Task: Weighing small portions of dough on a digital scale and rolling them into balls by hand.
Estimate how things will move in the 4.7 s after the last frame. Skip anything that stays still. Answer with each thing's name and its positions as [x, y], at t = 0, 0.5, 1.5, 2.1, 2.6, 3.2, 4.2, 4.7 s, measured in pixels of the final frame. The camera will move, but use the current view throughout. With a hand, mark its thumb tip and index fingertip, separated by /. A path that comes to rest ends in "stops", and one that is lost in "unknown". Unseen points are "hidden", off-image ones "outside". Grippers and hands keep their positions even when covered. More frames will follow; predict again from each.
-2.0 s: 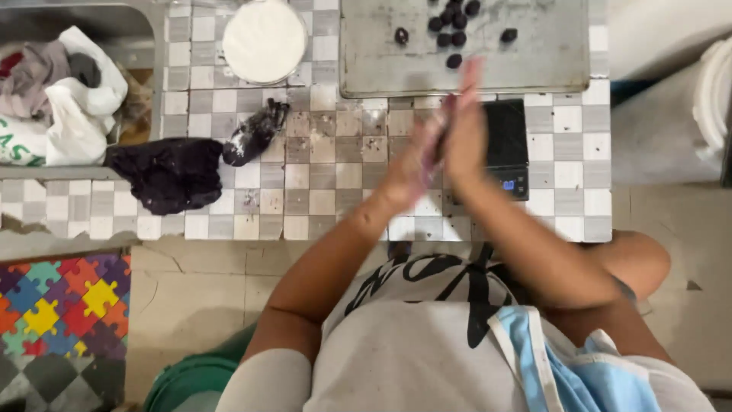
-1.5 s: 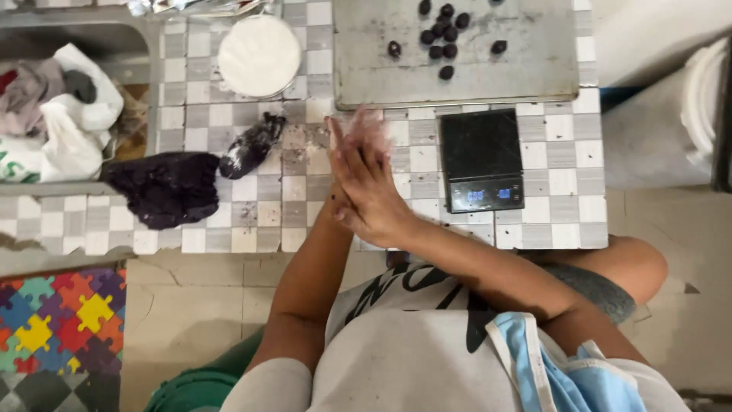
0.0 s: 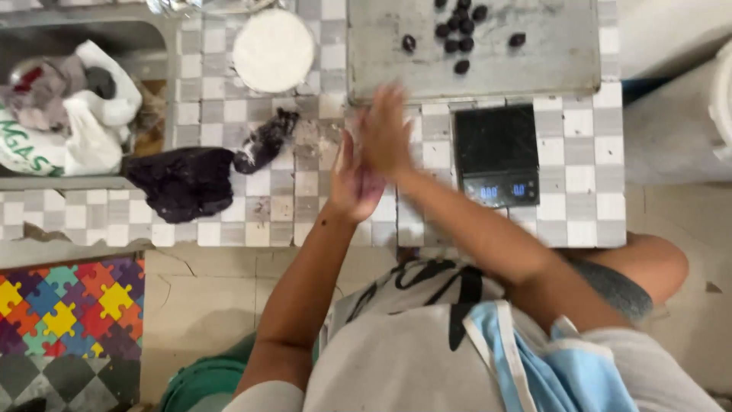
short purple dough roll: [376, 137] [376, 137] [439, 162] [430, 159] [441, 157] [427, 175] [390, 151] [374, 160]
small purple dough portion: hidden hidden hidden [526, 152] [557, 130] [508, 99] [508, 99] [525, 68]
left hand: [338, 137]/[386, 113] [295, 125]/[315, 110] [437, 171]/[438, 154] [439, 168]/[435, 154] [454, 168]/[449, 150] [453, 188]/[448, 146] [407, 148]/[412, 141] [393, 155]/[396, 147]
right hand: [379, 119]/[373, 95] [406, 127]/[407, 104] [439, 167]/[438, 149] [525, 152]/[526, 140] [541, 139]/[554, 111] [439, 201]/[438, 170] [502, 126]/[506, 134] [534, 57]/[524, 58]

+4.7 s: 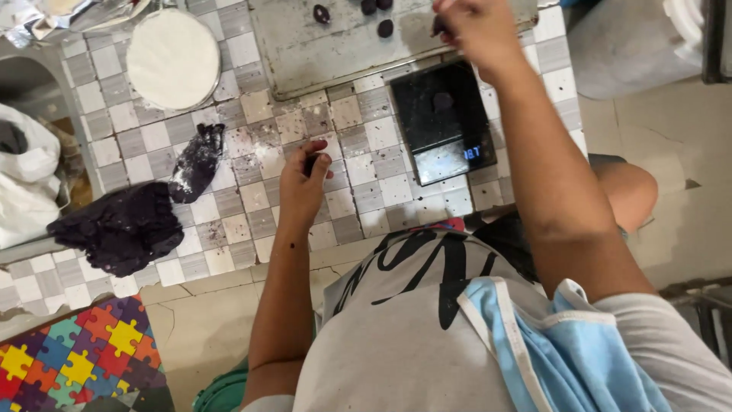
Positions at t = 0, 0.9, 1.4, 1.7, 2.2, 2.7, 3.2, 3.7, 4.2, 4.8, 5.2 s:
short purple dough roll: [310, 164] [336, 163] [369, 169] [359, 176] [340, 168] hidden hidden hidden hidden hidden hidden
small purple dough portion: [441, 103] [450, 107] hidden hidden hidden hidden hidden [533, 106] hidden hidden hidden
left hand: [325, 156]/[327, 146] [355, 158]/[355, 146] [391, 165]/[392, 164] [382, 172]/[380, 177] [357, 166]/[364, 163] [359, 172]/[368, 174] [399, 187]/[398, 188] [356, 169]/[366, 160] [367, 160]/[371, 153] [373, 170]/[371, 114] [309, 132]/[366, 100]
right hand: [448, 10]/[439, 14] [444, 121]/[446, 98] [388, 179]/[384, 155] [376, 189]/[377, 164] [501, 77]/[502, 63] [441, 134]/[462, 100] [389, 206]/[386, 176] [541, 72]/[526, 64] [414, 140]/[417, 128] [343, 205]/[348, 134] [362, 231]/[330, 207]

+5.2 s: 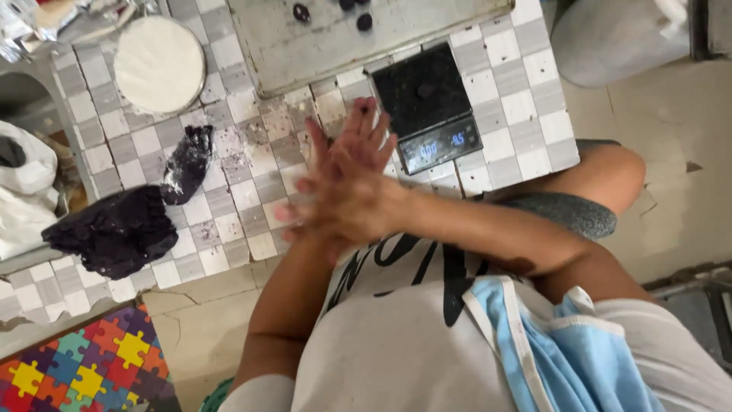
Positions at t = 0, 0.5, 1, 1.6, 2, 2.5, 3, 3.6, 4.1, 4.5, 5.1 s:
flour-dusted purple dough log: [188, 165] [188, 165] [188, 165] [188, 165] [188, 165] [184, 187] [196, 180] [200, 174] stops
small purple dough portion: [424, 90] [403, 115] hidden hidden hidden hidden hidden hidden hidden hidden hidden
small purple dough portion: hidden hidden hidden hidden hidden [416, 99] [416, 99] [416, 99] [416, 99] [416, 99] [458, 106]
torn purple dough chunk: hidden hidden hidden hidden hidden hidden hidden [350, 148] [318, 153] [331, 192] [304, 169]
left hand: [290, 123]/[345, 89] [287, 114]/[321, 110] [319, 118]/[365, 88] [341, 147]/[339, 137] [369, 130]/[338, 92] [215, 136]/[212, 138] [238, 165]/[230, 158] [356, 157]/[344, 142] [340, 157]/[330, 139] [360, 202]/[328, 137] [318, 159]/[321, 160]
right hand: [348, 218]/[313, 194] [392, 127]/[391, 107] [332, 252]/[304, 197] [371, 91]/[369, 48] [402, 115]/[395, 93] [473, 83]/[480, 53] [446, 102]/[448, 71] [370, 145]/[365, 122] [425, 99]/[420, 81] [350, 215]/[335, 190] [449, 112]/[442, 91]

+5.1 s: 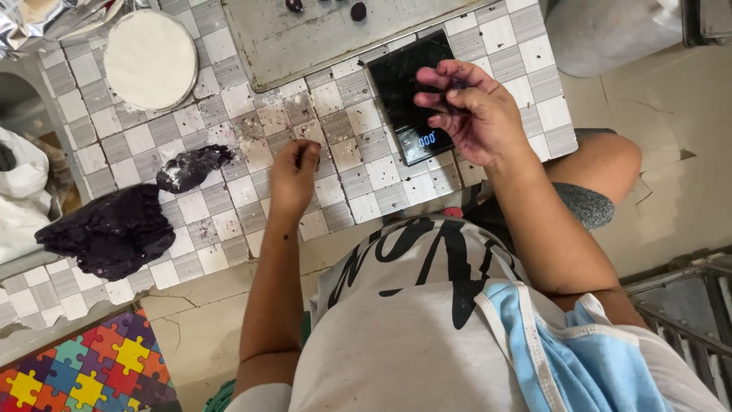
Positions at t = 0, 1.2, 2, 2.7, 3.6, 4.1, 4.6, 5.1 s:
small purple dough portion: [455, 89] [511, 60] hidden hidden hidden hidden hidden hidden
left hand: [314, 149]/[318, 150] [394, 108]/[386, 102] [391, 112]/[390, 119] [362, 136]/[351, 112] [303, 116]/[336, 95] [349, 134]/[385, 101] [370, 84]/[387, 84] [403, 160]/[400, 157]
right hand: [447, 94]/[439, 72] [494, 62]/[490, 58] [369, 137]/[361, 92] [497, 62]/[460, 113] [341, 184]/[330, 134] [333, 103]/[379, 71] [416, 101]/[410, 66] [383, 164]/[377, 147]

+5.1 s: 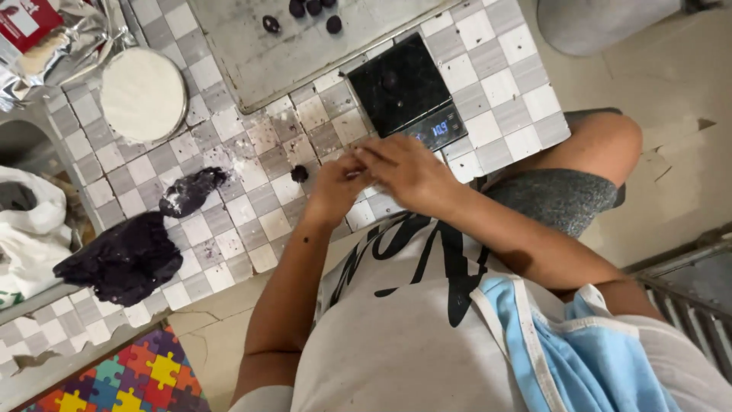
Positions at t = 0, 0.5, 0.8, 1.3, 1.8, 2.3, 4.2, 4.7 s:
left hand: [386, 171]/[383, 168] [314, 167]/[313, 158] [317, 170]/[321, 165] [324, 164]/[327, 160] [346, 177]/[355, 184] [298, 173]/[301, 167] [186, 125]/[246, 46] [360, 145]/[360, 139]
right hand: [366, 177]/[358, 161] [404, 122]/[394, 116] [459, 56]/[436, 88] [379, 113]/[372, 107] [340, 191]/[331, 178] [370, 158]/[357, 153] unknown

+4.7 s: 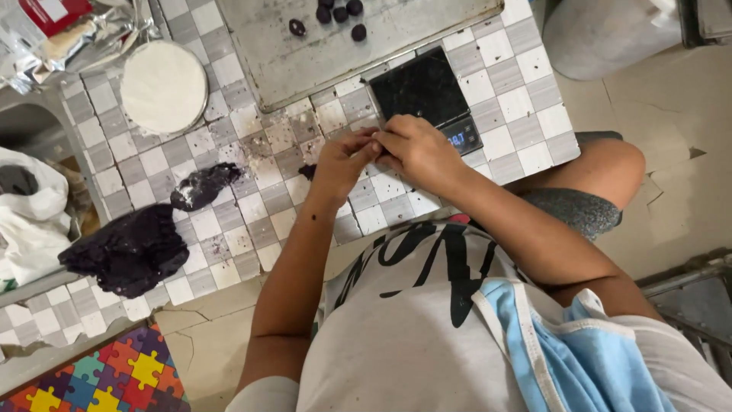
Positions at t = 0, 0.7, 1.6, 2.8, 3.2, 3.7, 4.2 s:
left hand: [383, 144]/[383, 138] [311, 181]/[306, 178] [410, 113]/[408, 105] [170, 131]/[218, 47] [384, 142]/[382, 133] [279, 140]/[285, 139] [221, 183]/[219, 174]
right hand: [380, 159]/[377, 141] [469, 80]/[474, 56] [453, 114]/[452, 97] unknown

